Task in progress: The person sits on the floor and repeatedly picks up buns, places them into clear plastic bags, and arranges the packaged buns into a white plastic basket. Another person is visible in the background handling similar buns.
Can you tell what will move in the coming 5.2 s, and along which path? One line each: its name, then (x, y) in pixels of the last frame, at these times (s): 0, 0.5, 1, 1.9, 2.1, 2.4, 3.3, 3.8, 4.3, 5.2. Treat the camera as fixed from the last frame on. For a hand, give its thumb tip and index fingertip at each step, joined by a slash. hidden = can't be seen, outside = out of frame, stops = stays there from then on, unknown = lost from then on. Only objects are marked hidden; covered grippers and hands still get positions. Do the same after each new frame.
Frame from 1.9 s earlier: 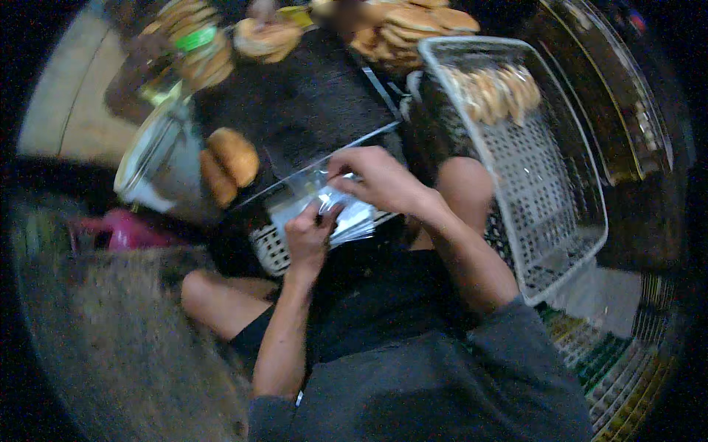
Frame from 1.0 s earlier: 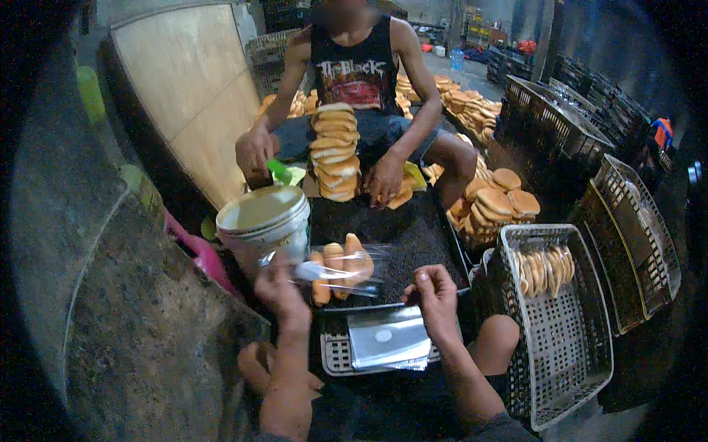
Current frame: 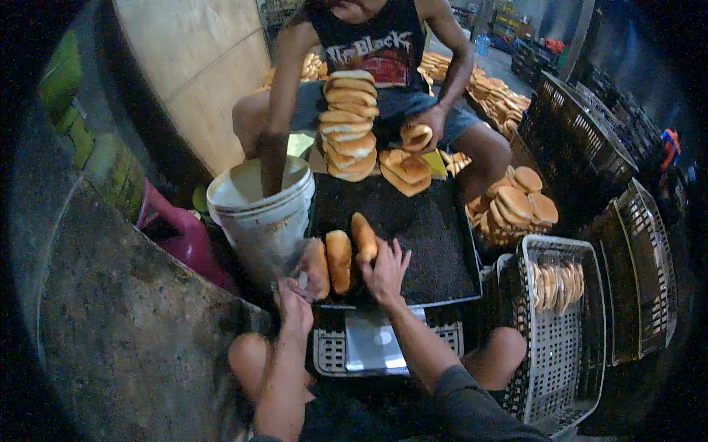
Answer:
folded filled bun: (364, 238) (466, 300) (429, 296) (530, 337) (540, 340) stops
clear plastic bag: (304, 274) (380, 286) (422, 297) (529, 337) (540, 340) stops
creased folded bun: hidden hidden hidden hidden (366, 239) (366, 239) (438, 314) (372, 386) (372, 386) (395, 381)
clear plastic bag: hidden hidden hidden (406, 337) (407, 317) (434, 296) (327, 259) (344, 258) (277, 251) (294, 257)
left hand: (281, 274)/(288, 273) (303, 249)/(316, 244) (375, 291)/(376, 270) (406, 348)/(388, 353) (418, 337)/(401, 346) (390, 285)/(400, 290) (276, 248)/(292, 251) (297, 254)/(288, 241) (262, 239)/(267, 238) (262, 245)/(272, 243)
right hand: (370, 256)/(385, 239) (499, 289)/(491, 272) (439, 320)/(454, 293) (515, 311)/(530, 292) (423, 328)/(430, 318) (465, 319)/(457, 321) (464, 277)/(467, 262) (411, 377)/(407, 353) (381, 400)/(391, 391) (411, 381)/(422, 371)

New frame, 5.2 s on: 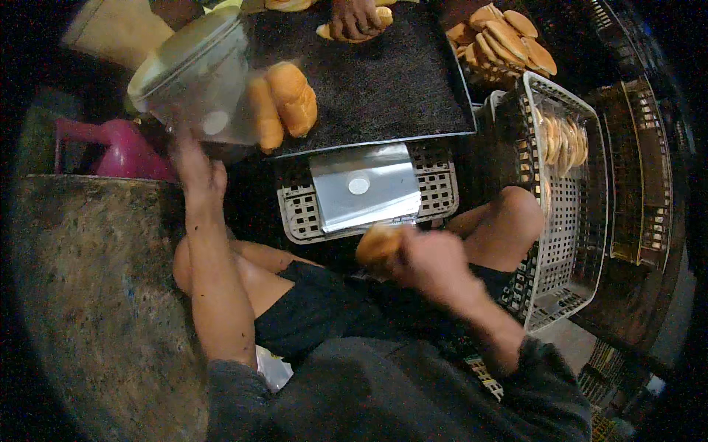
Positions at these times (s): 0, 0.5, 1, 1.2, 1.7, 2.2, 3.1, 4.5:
creased folded bun: (379, 245) (445, 91) (450, 85) stops
clear plastic bag: (221, 110) (196, 142) (230, 122) (240, 102) (335, 93) (445, 131) (570, 150) (563, 206)
folded filled bun: (356, 27) (356, 27) (320, 67) (376, 84) (393, 104) (475, 147) (585, 159) (563, 206)
left hand: (175, 111)/(191, 104) (181, 142)/(200, 126) (171, 133)/(200, 120) (176, 118)/(203, 116) (247, 102)/(274, 75) (409, 138)/(382, 101) (498, 126)/(536, 126) (373, 161)/(398, 179)
right hand: (400, 243)/(411, 229) (439, 106)/(451, 87) (329, 95)/(345, 68) (412, 80)/(420, 69) (451, 96)/(442, 79) (505, 136)/(507, 112) (575, 217)/(594, 212) (442, 176)/(440, 169)

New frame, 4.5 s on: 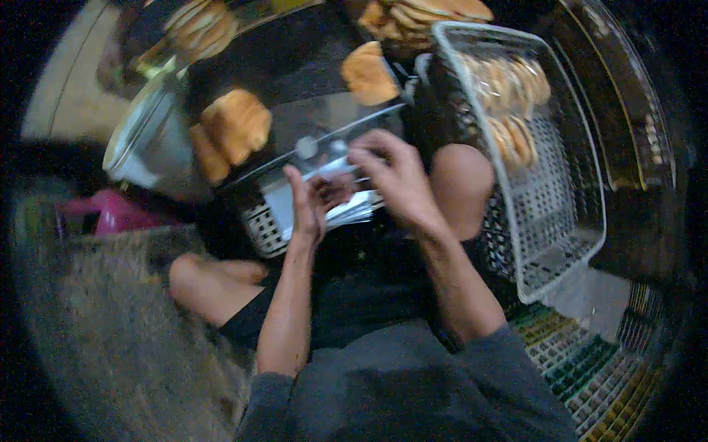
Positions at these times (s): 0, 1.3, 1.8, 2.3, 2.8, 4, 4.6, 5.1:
clear plastic bag: (315, 138) (253, 125) (236, 119) (480, 68) (542, 143) hidden hidden hidden
folded filled bun: (246, 119) (303, 129) (250, 105) (481, 69) (542, 143) hidden hidden hidden
clear plastic bag: hidden hidden hidden hidden (344, 165) (174, 136) (165, 152) (211, 127)
folded filled bun: hidden hidden hidden hidden hidden (267, 108) (280, 97) (296, 110)
left hand: (298, 163)/(332, 172) (182, 175)/(203, 141) (194, 150)/(219, 119) (316, 106)/(338, 116) (338, 184)/(324, 196) (147, 154)/(160, 143) (143, 164)/(166, 144) (163, 150)/(200, 121)
right hand: (354, 155)/(355, 150) (352, 92)/(344, 74) (286, 131)/(292, 91) (501, 106)/(512, 60) (422, 126)/(430, 107) (327, 122)/(319, 117) (293, 115)/(303, 95) (360, 83)/(346, 71)

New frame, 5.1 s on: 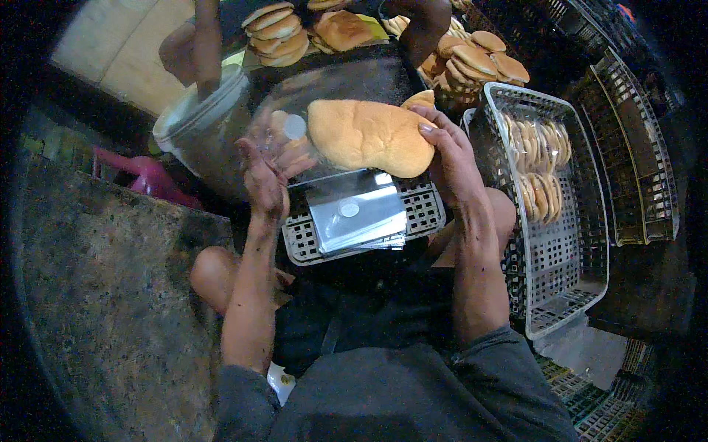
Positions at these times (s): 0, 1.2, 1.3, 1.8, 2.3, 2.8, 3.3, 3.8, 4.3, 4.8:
clear plastic bag: (310, 127) (275, 141) (281, 140) (294, 130) (404, 128) (572, 197) (575, 191) hidden hidden hidden
folded filled bun: (371, 136) (434, 137) (415, 146) (361, 140) (393, 126) (571, 197) (575, 191) hidden hidden hidden
clear plastic bag: hidden hidden hidden hidden hidden (363, 211) (376, 141) (232, 165) (292, 149) (339, 121)
folded filled bun: hidden hidden hidden hidden hidden (308, 136) (308, 136) (309, 132) (427, 155) (344, 118)
left hand: (237, 137)/(272, 122) (206, 148)/(227, 133) (212, 150)/(232, 135) (308, 142)/(301, 120) (329, 131)/(348, 128) (373, 224)/(344, 226) (352, 182)/(381, 197) (198, 181)/(211, 176) (225, 157)/(235, 153) (293, 152)/(324, 130)
right hand: (429, 126)/(415, 112) (493, 123)/(467, 102) (482, 123)/(456, 100) (418, 131)/(420, 114) (425, 164)/(439, 127) (572, 187)/(581, 181) (400, 173)/(402, 171) (312, 156)/(326, 130) (464, 124)/(447, 115) (415, 168)/(438, 120)

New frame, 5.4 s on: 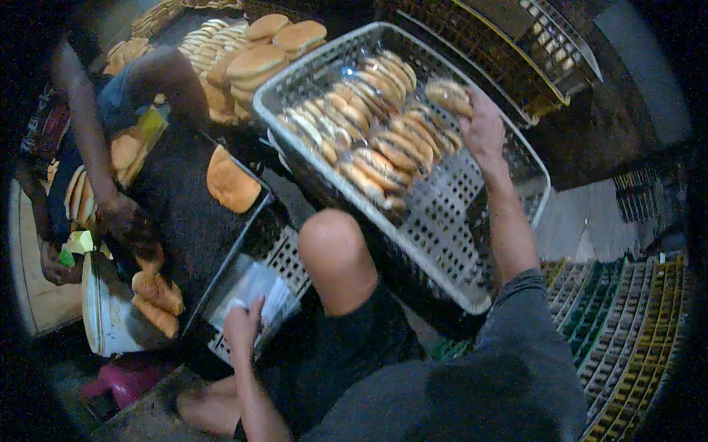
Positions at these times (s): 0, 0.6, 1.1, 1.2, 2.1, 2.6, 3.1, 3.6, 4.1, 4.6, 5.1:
clear plastic bag: (448, 97) (446, 113) hidden hidden hidden hidden hidden hidden hidden hidden hidden
folded filled bun: (448, 97) (446, 113) hidden hidden hidden hidden hidden hidden hidden hidden hidden
clear plastic bag: (254, 296) (244, 297) (207, 344) (214, 341) (223, 335) (166, 321) (136, 322) (150, 328) (185, 293) (470, 107) (433, 146)
folded filled bun: (152, 260) (152, 260) (152, 260) (152, 260) (152, 260) (152, 260) (181, 264) (166, 313) (185, 288) (470, 105) (433, 146)
clear plastic bag: hidden hidden hidden hidden hidden hidden hidden hidden hidden (258, 285) (206, 284)
left hand: (264, 295)/(250, 311) (252, 310)/(255, 326) (195, 286)/(179, 292) (213, 300)/(185, 319) (187, 318)/(202, 293) (158, 335)/(170, 329) (140, 366)/(142, 347) (149, 345)/(152, 311) (165, 313)/(180, 275) (264, 288)/(256, 305) (192, 307)/(230, 295)
right hand: (454, 112)/(460, 87) (234, 254)/(238, 213) (235, 279)/(240, 271) (220, 281)/(226, 267) (244, 298)/(244, 292) (192, 306)/(203, 305) (197, 244)/(200, 229) (187, 275)/(183, 242) (229, 323)/(174, 304) (477, 82)/(497, 64) (232, 281)/(234, 275)

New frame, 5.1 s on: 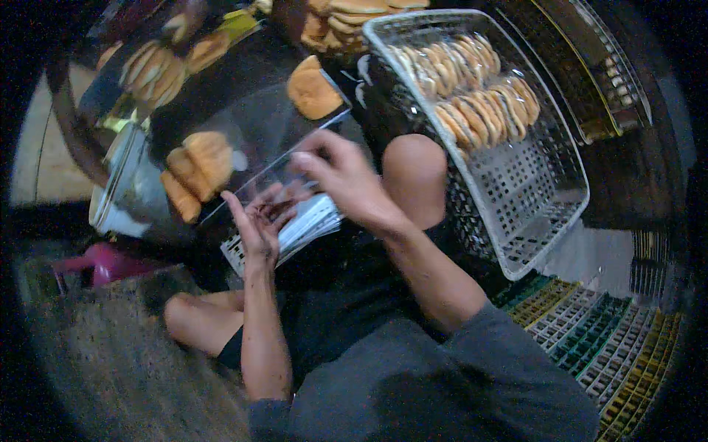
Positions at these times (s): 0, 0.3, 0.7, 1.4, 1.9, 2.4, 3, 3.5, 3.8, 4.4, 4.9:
clear plastic bag: (260, 166) (212, 190) (159, 219) (213, 151) (221, 155) (489, 131) (479, 173) hidden hidden hidden hidden
folded filled bun: (210, 157) (210, 157) (218, 128) (257, 144) (222, 150) (490, 131) (479, 173) hidden hidden hidden hidden
clear plastic bag: hidden hidden hidden hidden hidden hidden (286, 193) (215, 146) (229, 153) (177, 169) (200, 165)
folded filled bun: hidden hidden hidden hidden hidden (199, 151) (199, 151) (199, 151) (199, 151) (260, 133) (235, 153)
left hand: (230, 190)/(274, 192) (172, 207)/(181, 208) (135, 253)/(154, 240) (138, 200)/(163, 176) (189, 184)/(215, 157) (300, 86)/(329, 113) (290, 221)/(279, 239) (229, 193)/(267, 202) (167, 167)/(182, 158) (132, 214)/(143, 198) (162, 196)/(173, 169)
right hand: (298, 162)/(300, 160) (243, 160)/(253, 168) (233, 152)/(238, 121) (298, 103)/(286, 91) (239, 190)/(221, 145) (509, 163)/(528, 108) (486, 191)/(495, 170) (267, 183)/(268, 173) (262, 156)/(265, 167) (281, 109)/(281, 94) (269, 112)/(283, 85)

